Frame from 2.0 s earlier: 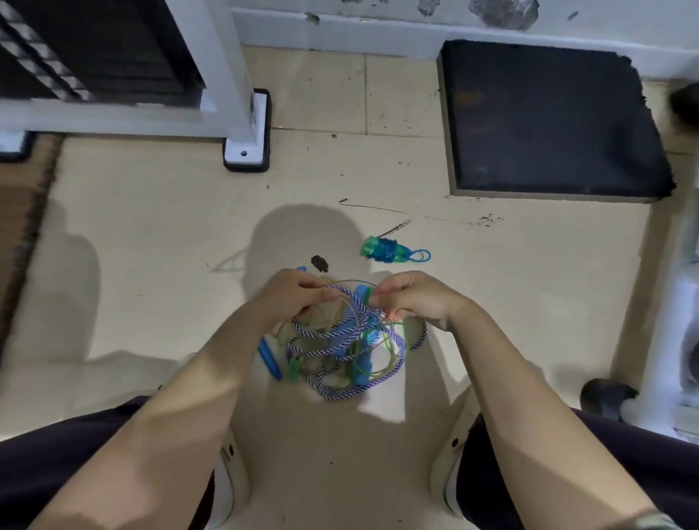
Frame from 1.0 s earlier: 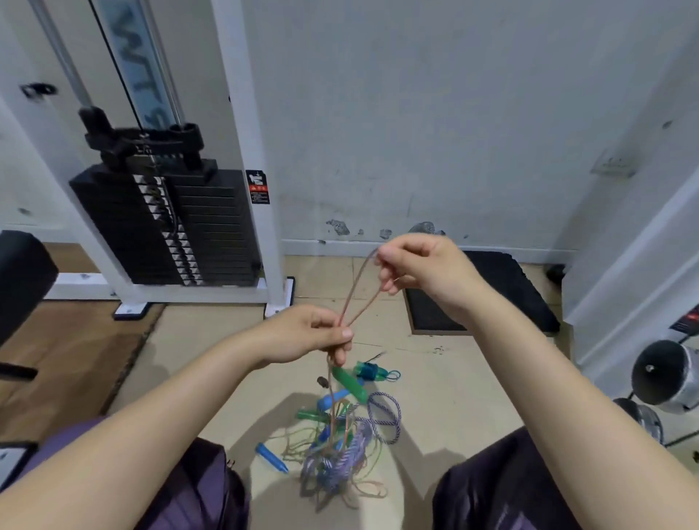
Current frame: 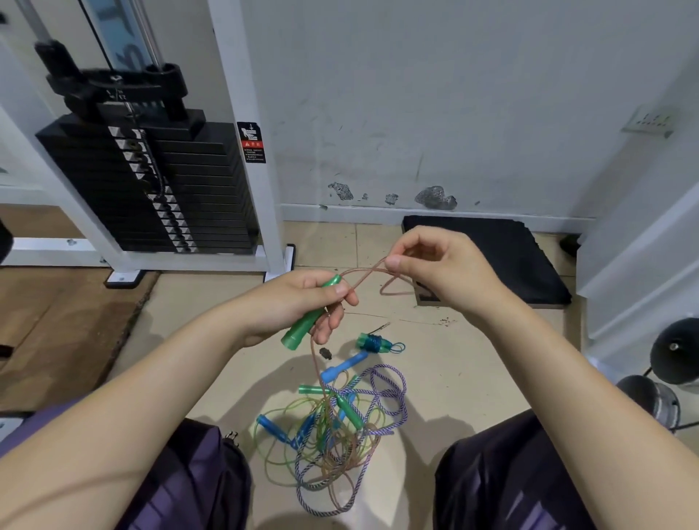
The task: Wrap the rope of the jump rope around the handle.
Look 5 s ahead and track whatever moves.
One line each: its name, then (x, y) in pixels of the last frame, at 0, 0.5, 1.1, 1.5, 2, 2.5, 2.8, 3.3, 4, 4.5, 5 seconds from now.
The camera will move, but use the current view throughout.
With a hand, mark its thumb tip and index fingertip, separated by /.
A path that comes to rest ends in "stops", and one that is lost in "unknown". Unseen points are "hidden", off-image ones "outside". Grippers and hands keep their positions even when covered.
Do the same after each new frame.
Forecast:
pink jump rope with green handles: (313, 313) (313, 302) (304, 304) (300, 313) (325, 308) (317, 310) (314, 307) (299, 315) (301, 312) (309, 309) (315, 312)
left hand: (347, 290)/(353, 307) (346, 294)/(336, 298) (340, 298)/(335, 301) (335, 314)/(335, 316) (366, 303)/(366, 300) (360, 296)/(360, 307) (357, 301)/(354, 311) (336, 321)/(331, 327) (336, 304)/(331, 320) (351, 299)/(355, 308) (357, 290)/(360, 301)
right hand: (388, 263)/(393, 262) (370, 295)/(375, 279) (373, 279)/(384, 263) (369, 281)/(375, 282) (389, 255)/(391, 261) (370, 309)/(367, 269) (369, 292)/(370, 288) (391, 270)/(392, 275) (395, 268)/(397, 266) (382, 256)/(391, 257) (360, 295)/(370, 288)

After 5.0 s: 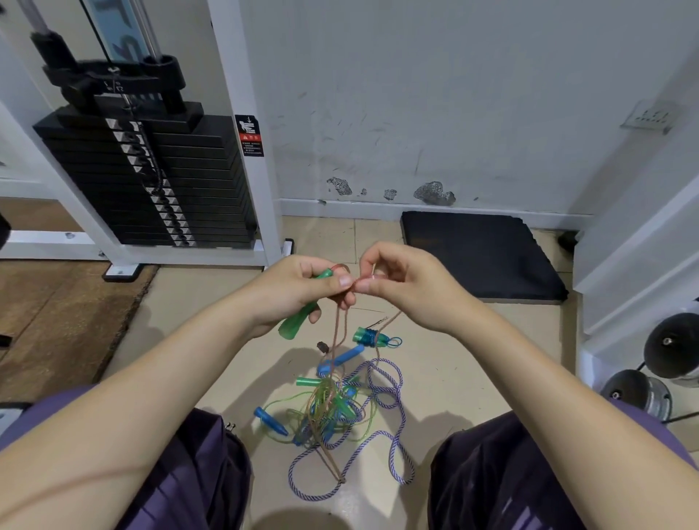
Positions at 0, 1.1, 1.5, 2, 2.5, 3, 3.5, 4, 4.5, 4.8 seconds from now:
pink jump rope with green handles: (310, 303) (309, 297) (308, 310) (311, 301) (310, 301) (307, 306) (311, 304) (303, 306) (308, 310) (301, 322)
left hand: (352, 281)/(355, 292) (349, 282)/(350, 295) (343, 313)/(341, 326) (353, 289)/(356, 299) (355, 284)/(351, 304) (350, 301)/(349, 314) (364, 296)/(358, 306) (342, 297)/(346, 312) (354, 293)/(355, 310) (344, 310)/(349, 327)
right hand: (355, 286)/(365, 279) (362, 289)/(365, 263) (378, 257)/(387, 253) (361, 284)/(365, 280) (354, 300)/(360, 287) (369, 285)/(370, 257) (359, 300)/(364, 285) (378, 257)/(384, 259) (354, 297)/(359, 289) (387, 254)/(388, 257)

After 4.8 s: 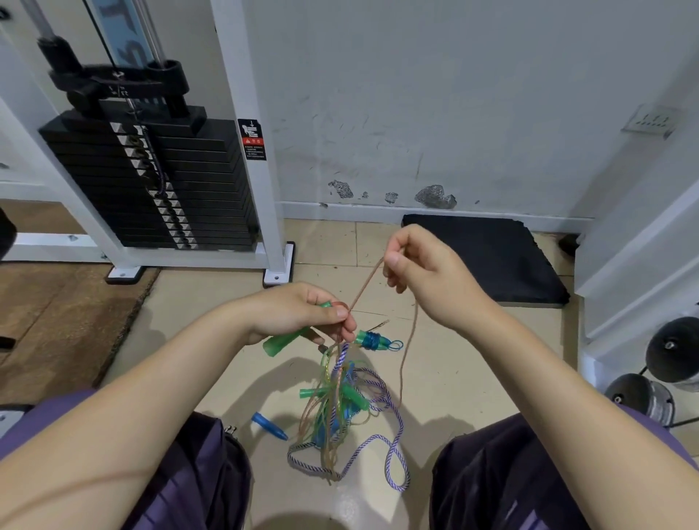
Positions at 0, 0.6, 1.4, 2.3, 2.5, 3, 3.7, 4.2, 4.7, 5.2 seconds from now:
pink jump rope with green handles: (304, 326) (309, 313) (310, 315) (311, 311) (311, 315) (310, 311) (309, 320) (306, 303) (295, 310) (295, 311)
tangled bunch of purple-striped and green jump ropes: (339, 411) (339, 411) (339, 411) (331, 404) (333, 406) (334, 404) (346, 396) (342, 377) (332, 371) (333, 378)
left hand: (346, 313)/(351, 330) (350, 298)/(355, 311) (349, 298)/(357, 307) (350, 300)/(354, 310) (351, 313)/(359, 313) (364, 309)/(351, 316) (360, 335)/(353, 321) (347, 297)/(343, 294) (344, 284)/(338, 293) (345, 311)/(341, 298)
right hand: (389, 258)/(390, 261) (357, 296)/(362, 292) (364, 296)/(367, 297) (357, 298)/(368, 284) (360, 279)/(360, 283) (356, 321)/(359, 308) (365, 283)/(371, 287) (416, 238)/(413, 243) (375, 318)/(372, 302) (371, 299)/(368, 311)

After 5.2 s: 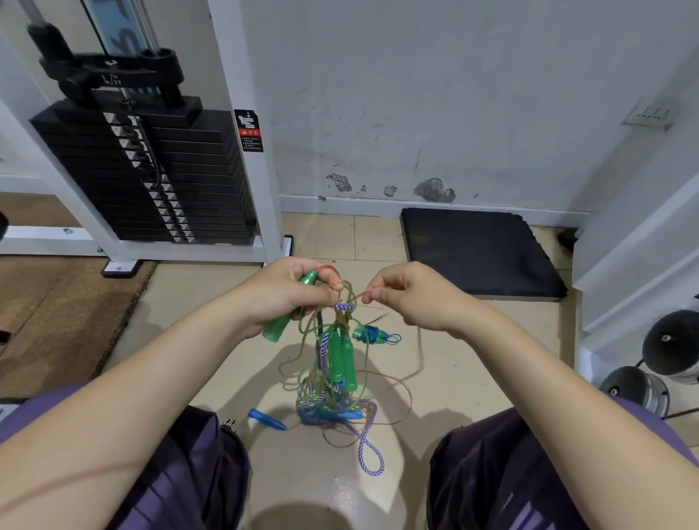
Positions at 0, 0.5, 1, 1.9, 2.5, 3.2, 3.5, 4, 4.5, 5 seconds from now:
pink jump rope with green handles: (293, 304) (302, 305) (306, 317) (312, 302) (305, 317) (290, 288) (298, 306) (299, 312) (314, 318) (324, 301)
tangled bunch of purple-striped and green jump ropes: (331, 370) (337, 375) (340, 382) (343, 375) (349, 366) (322, 357) (331, 366) (331, 383) (332, 408) (332, 408)
left hand: (343, 303)/(339, 291) (343, 326)/(335, 309) (364, 314)/(356, 305) (353, 322)/(345, 307) (358, 296)/(353, 301) (332, 266)/(325, 280) (343, 278)/(330, 288) (352, 297)/(338, 300) (359, 314)/(364, 297) (347, 312)/(327, 319)
right hand: (369, 292)/(366, 304) (367, 265)/(366, 273) (379, 249)/(378, 259) (393, 234)/(391, 249) (393, 233)/(388, 247) (360, 298)/(372, 299) (359, 271)/(360, 281) (407, 231)/(406, 249) (379, 256)/(378, 264) (371, 254)/(373, 280)

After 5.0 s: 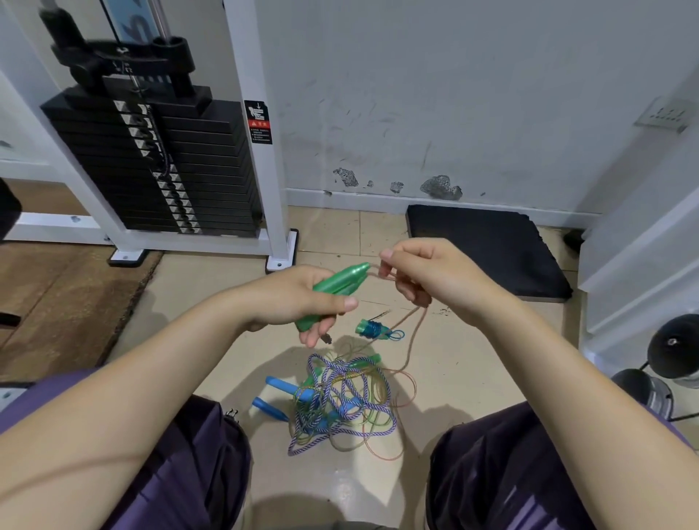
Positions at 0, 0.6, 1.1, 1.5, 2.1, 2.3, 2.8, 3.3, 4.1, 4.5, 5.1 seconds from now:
pink jump rope with green handles: (333, 294) (337, 286) (345, 306) (356, 283) (341, 295) (361, 319) (364, 305) (368, 297) (350, 229) (322, 226) (368, 294)
left hand: (355, 306)/(335, 312) (360, 302)/(346, 302) (370, 325)/(358, 333) (358, 297)/(350, 311) (349, 320)/(325, 318) (375, 329)/(344, 341) (372, 293)/(362, 313) (365, 300)/(355, 316) (338, 239)/(348, 229) (310, 224)/(305, 223) (368, 293)/(369, 281)
right hand: (381, 248)/(382, 274) (380, 244)/(411, 218) (354, 271)/(362, 297) (375, 245)/(383, 272) (369, 289)/(368, 285) (355, 298)/(353, 293) (359, 271)/(368, 289) (363, 270)/(369, 285) (359, 267)/(360, 291) (351, 275)/(357, 284) (371, 252)/(382, 271)

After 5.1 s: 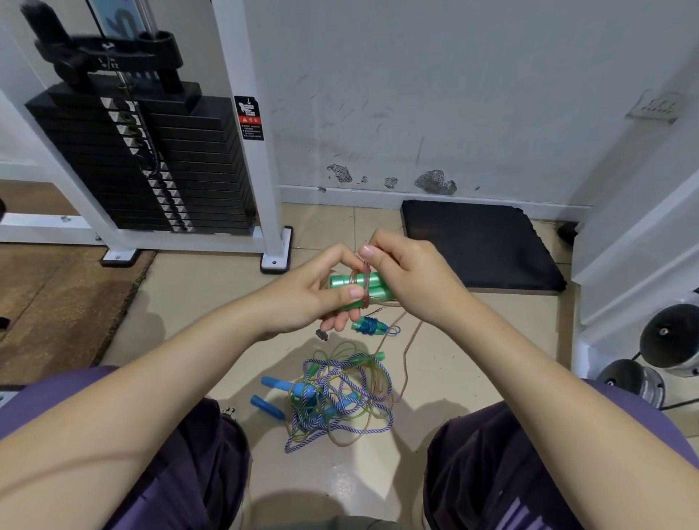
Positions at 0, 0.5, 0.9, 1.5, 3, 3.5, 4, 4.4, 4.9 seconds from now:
pink jump rope with green handles: (362, 290) (353, 308) (362, 311) (344, 318) (345, 305) (329, 219) (346, 290) (360, 313) (355, 277)
left hand: (361, 289)/(362, 277) (364, 311)/(346, 335) (371, 317)/(342, 333) (343, 325)/(317, 334) (354, 308)/(329, 323) (325, 219)/(324, 254) (351, 294)/(328, 313) (364, 324)/(340, 337) (356, 274)/(344, 306)
right hand: (364, 248)/(375, 266) (338, 269)/(352, 284) (347, 279)/(357, 270) (369, 294)/(367, 284) (341, 282)/(343, 287) (342, 270)/(343, 262) (352, 265)/(365, 277) (343, 286)/(362, 278) (354, 260)/(352, 270)

